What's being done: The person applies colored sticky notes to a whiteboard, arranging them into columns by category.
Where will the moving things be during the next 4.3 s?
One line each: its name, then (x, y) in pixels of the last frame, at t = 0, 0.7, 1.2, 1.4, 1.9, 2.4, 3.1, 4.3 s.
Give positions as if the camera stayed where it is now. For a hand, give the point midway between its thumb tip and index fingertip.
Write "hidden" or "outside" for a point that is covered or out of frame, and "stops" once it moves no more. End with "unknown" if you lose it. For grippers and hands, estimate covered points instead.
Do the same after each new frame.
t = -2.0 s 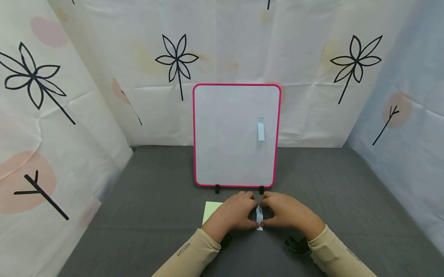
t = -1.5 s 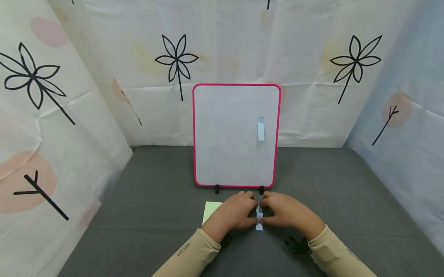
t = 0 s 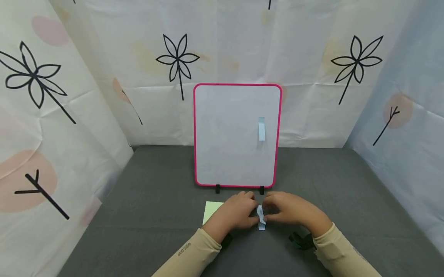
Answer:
light blue sticky note strip: (261, 215) (261, 215) (261, 215) (261, 214) (261, 211) (263, 209) (265, 207) (265, 205)
left hand: (257, 216) (257, 218) (256, 215) (257, 211) (264, 213) (264, 228) (262, 228) (258, 230)
right hand: (263, 219) (263, 219) (263, 215) (263, 214) (264, 212) (265, 212) stops

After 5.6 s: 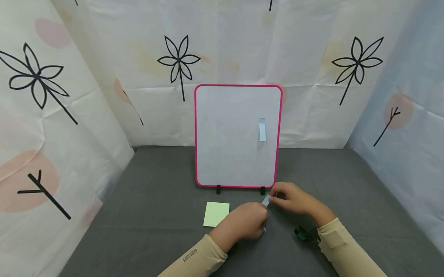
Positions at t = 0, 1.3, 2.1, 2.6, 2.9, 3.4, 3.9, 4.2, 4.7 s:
light blue sticky note strip: (266, 202) (265, 197) (268, 185) (269, 179) (271, 176) (264, 163) (262, 155) (262, 153) (260, 156)
left hand: (261, 229) (260, 228) (261, 229) (260, 230) (263, 228) (251, 205) (238, 191) (240, 190) (248, 169)
right hand: (270, 202) (270, 194) (275, 186) (278, 182) (280, 180) (271, 168) (270, 159) (269, 157) (266, 163)

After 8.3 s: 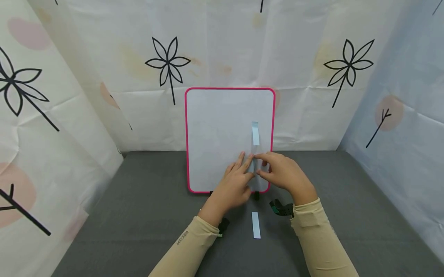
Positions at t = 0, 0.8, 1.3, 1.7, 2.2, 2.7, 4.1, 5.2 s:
left hand: (251, 183) (251, 185) (251, 184) (251, 185) (252, 184) (252, 185) (252, 186) (252, 171)

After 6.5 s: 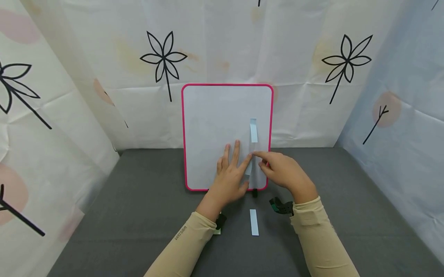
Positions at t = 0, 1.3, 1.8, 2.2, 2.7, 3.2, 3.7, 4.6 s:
left hand: (249, 169) (242, 173) (218, 187) (210, 205) (203, 213) (203, 222) (204, 226) (204, 228)
right hand: (256, 162) (252, 168) (238, 179) (222, 199) (215, 217) (213, 224) (212, 230) (213, 229)

